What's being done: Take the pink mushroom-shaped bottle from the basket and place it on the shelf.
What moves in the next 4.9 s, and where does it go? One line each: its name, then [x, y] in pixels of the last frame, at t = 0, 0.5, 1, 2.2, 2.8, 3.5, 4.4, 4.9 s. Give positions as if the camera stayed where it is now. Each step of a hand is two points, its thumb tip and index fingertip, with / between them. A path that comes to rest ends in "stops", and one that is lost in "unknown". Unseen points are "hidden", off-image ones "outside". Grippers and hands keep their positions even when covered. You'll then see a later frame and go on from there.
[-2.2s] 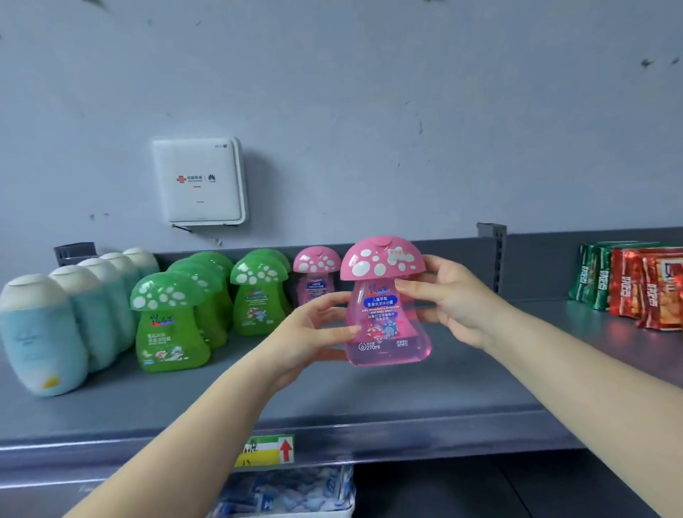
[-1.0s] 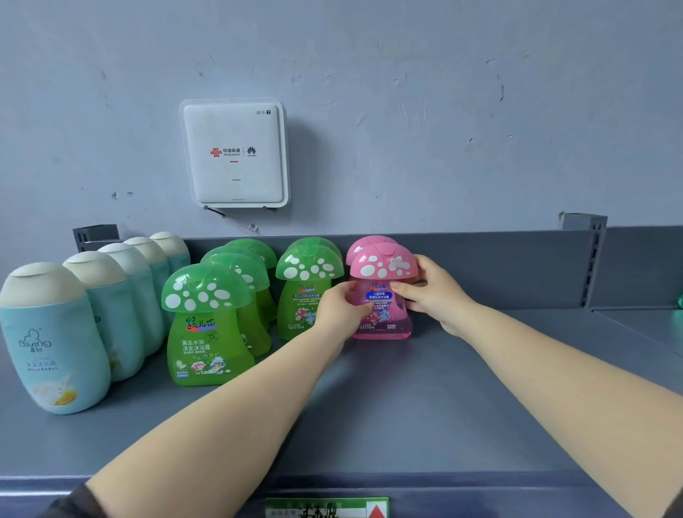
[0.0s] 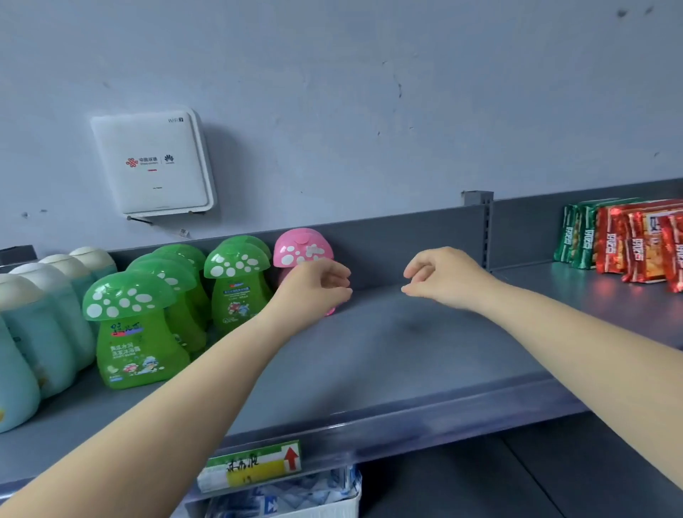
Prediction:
pink mushroom-shaped bottle: hidden hidden outside outside outside outside outside [572, 305]
left hand: [343, 291]/[352, 277] outside outside outside outside outside outside [542, 263]/[519, 238]
right hand: [400, 286]/[403, 277] outside outside outside outside outside outside [568, 264]/[588, 252]

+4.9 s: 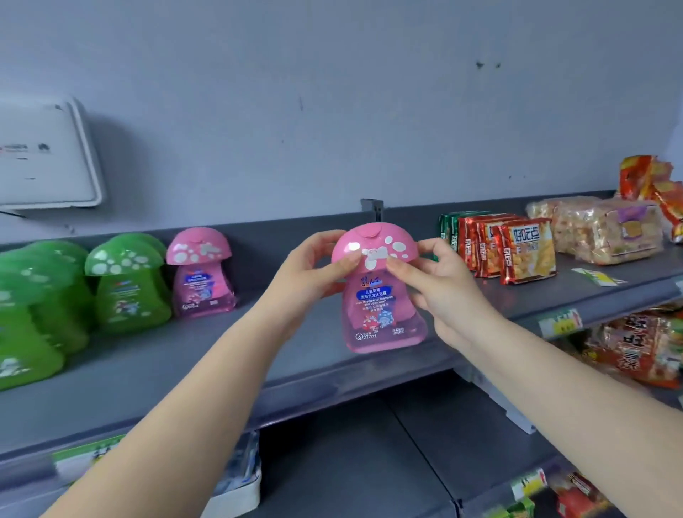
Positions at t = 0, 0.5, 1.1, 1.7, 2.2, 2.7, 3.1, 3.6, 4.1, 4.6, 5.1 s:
pink mushroom-shaped bottle: [379, 288] [248, 281] [193, 283] [198, 284] [205, 279] stops
left hand: [364, 257]/[357, 238] [224, 263]/[227, 253] [173, 264]/[173, 257] [181, 268]/[177, 257] [183, 261]/[184, 254] [453, 341]/[449, 332] [606, 472]/[597, 464] outside outside outside outside
right hand: [385, 259]/[402, 250] [253, 252]/[273, 247] [196, 261]/[213, 257] [200, 264]/[217, 258] [251, 265]/[262, 250] [469, 353]/[471, 332] [637, 497]/[637, 475] outside outside outside outside

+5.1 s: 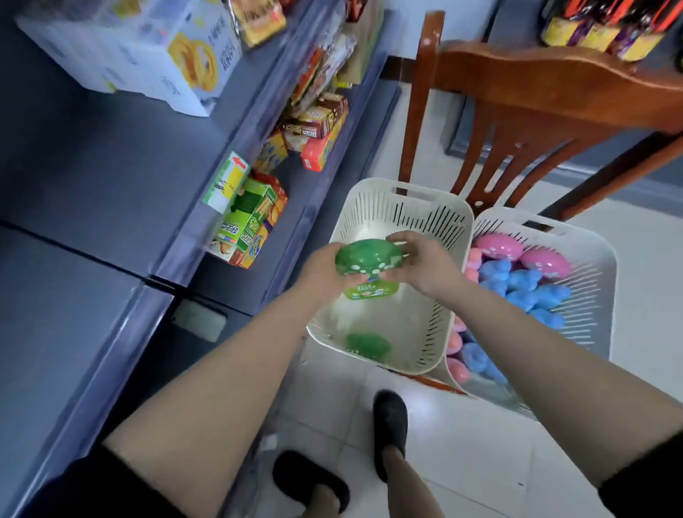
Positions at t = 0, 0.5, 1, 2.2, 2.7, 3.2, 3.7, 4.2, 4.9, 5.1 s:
green mushroom-shaped bottle: [369, 267] [237, 134] hidden hidden hidden hidden hidden hidden hidden hidden
left hand: [367, 278]/[354, 254] [227, 135]/[191, 86] unknown
right hand: [381, 280]/[385, 247] [269, 88]/outside unknown

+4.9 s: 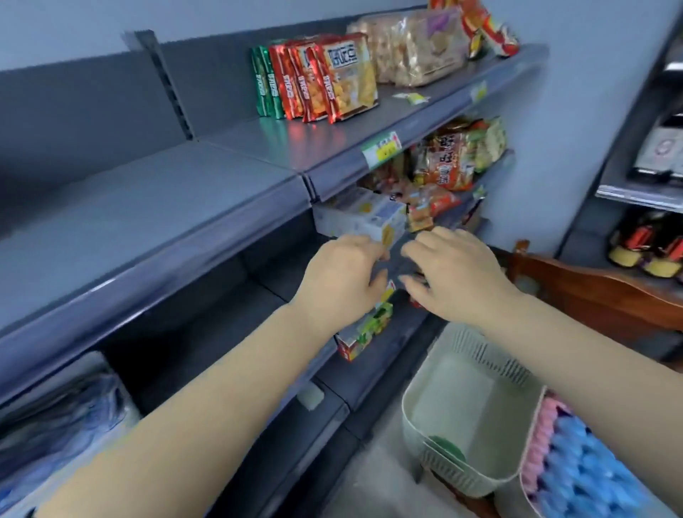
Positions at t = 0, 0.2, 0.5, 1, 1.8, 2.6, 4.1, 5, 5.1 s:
green mushroom-shaped bottle: [446, 450] [446, 450] [446, 450] [446, 450] [456, 433] [484, 364] outside outside outside
left hand: [377, 273]/[378, 268] [436, 319]/[435, 317] [456, 380]/[460, 372] [432, 443]/[443, 426] [454, 425]/[445, 412] [471, 370]/[471, 355] outside outside outside
right hand: [411, 292]/[420, 274] [460, 346]/[468, 326] [475, 388]/[477, 374] [469, 466]/[468, 446] [458, 424]/[468, 431] [493, 349]/[493, 350] outside outside outside

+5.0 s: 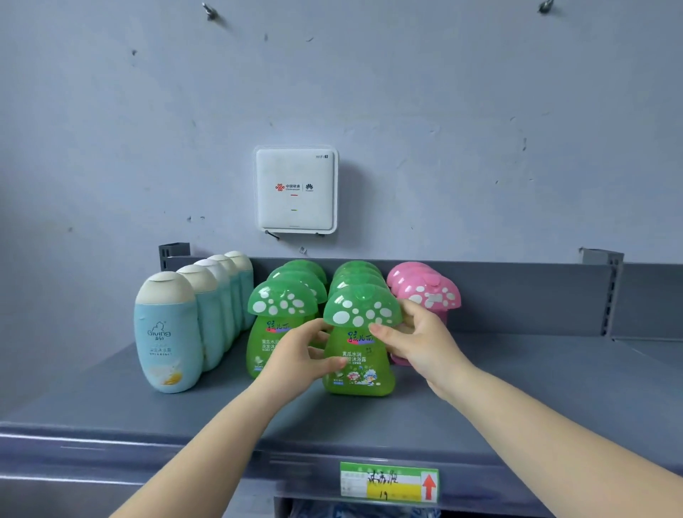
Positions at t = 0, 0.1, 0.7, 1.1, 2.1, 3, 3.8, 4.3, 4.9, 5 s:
green mushroom-shaped bottle: [361, 340] [360, 338] [354, 331] [352, 329] hidden hidden hidden hidden hidden hidden
left hand: [348, 361]/[345, 333] [347, 356]/[342, 327] [339, 342]/[328, 310] [330, 338]/[322, 318] outside unknown
right hand: [366, 328]/[372, 305] [365, 327]/[372, 304] [356, 326]/[376, 282] [364, 328]/[382, 281] outside unknown

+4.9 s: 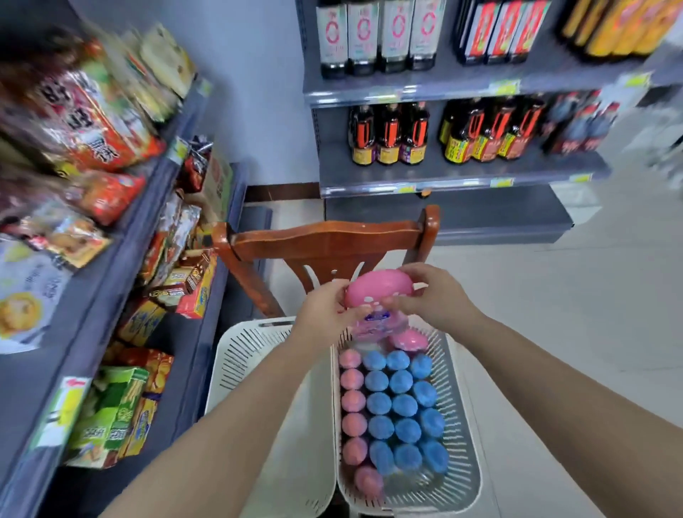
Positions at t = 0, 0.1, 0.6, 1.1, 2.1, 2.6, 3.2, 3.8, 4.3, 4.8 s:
pink mushroom-shaped bottle: [378, 303] [375, 296] [207, 393] hidden hidden hidden hidden hidden hidden hidden
left hand: [371, 307]/[362, 289] [364, 297]/[353, 276] [160, 345]/[139, 312] unknown
right hand: [378, 303]/[392, 270] [378, 298]/[387, 255] [216, 313]/[229, 238] unknown

